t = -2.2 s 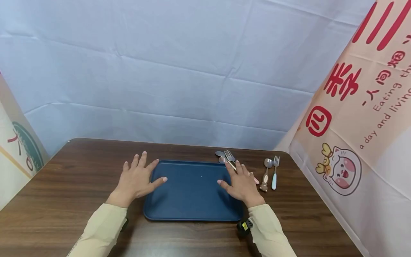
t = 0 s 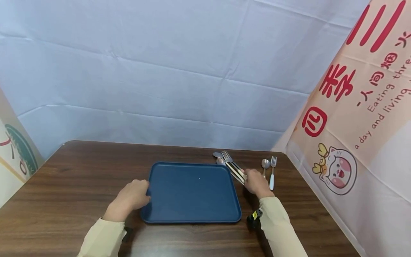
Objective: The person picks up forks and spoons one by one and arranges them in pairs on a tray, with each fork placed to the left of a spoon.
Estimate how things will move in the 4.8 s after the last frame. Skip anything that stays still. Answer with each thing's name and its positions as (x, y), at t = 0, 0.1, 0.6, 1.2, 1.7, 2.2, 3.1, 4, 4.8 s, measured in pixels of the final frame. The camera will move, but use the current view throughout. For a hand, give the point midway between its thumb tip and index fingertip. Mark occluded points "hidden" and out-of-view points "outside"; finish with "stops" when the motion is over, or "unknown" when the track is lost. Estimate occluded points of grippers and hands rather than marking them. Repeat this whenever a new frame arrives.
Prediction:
fork with pale yellow handle: (234, 166) (234, 166) (234, 166) (234, 166) (234, 166) (234, 166) (236, 166) (235, 170) (221, 173)
right hand: (251, 176) (251, 177) (252, 182) (251, 180) (253, 181) (251, 181) (251, 181) (246, 182) (231, 186)

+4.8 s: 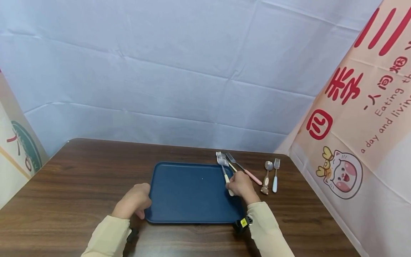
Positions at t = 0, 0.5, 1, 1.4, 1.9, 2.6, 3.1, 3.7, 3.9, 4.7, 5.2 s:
fork with pale yellow handle: (225, 173) (212, 177) (201, 180) (198, 182) (193, 182) (181, 186) (177, 187) (172, 188) (171, 188) (162, 190) (160, 190)
right hand: (235, 187) (222, 190) (211, 194) (207, 195) (202, 197) (189, 201) (184, 203) (177, 205) (175, 205) (165, 203) (164, 203)

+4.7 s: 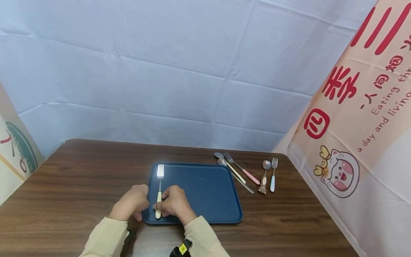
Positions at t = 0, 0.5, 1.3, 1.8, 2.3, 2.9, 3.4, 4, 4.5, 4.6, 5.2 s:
right hand: (163, 203) (161, 203) (160, 202) (160, 203) (159, 203) (167, 200) (182, 193) (200, 191) (206, 193) (208, 192) (222, 186)

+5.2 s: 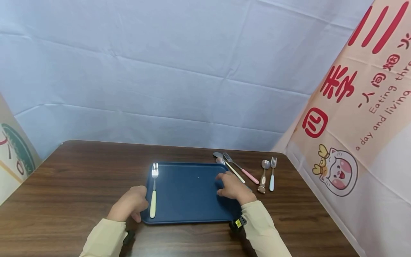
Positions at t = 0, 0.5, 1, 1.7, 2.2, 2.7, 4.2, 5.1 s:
long all-steel spoon: (230, 170) (230, 170) (230, 170) (230, 170) (230, 170) (236, 177) stops
right hand: (221, 185) (232, 184) (238, 182) (244, 183) (247, 186) (247, 187) (248, 182) (248, 184)

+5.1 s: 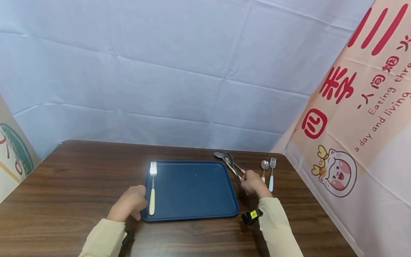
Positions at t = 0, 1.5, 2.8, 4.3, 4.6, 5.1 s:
long all-steel spoon: (238, 176) (217, 179) (206, 181) (183, 185) (178, 186) (170, 187)
right hand: (248, 184) (226, 190) (217, 192) (195, 198) (190, 199) (181, 200)

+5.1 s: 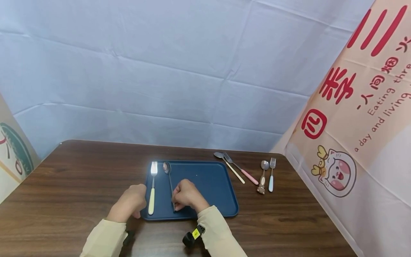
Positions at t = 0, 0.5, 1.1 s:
right hand: (181, 199) (173, 202) (172, 202)

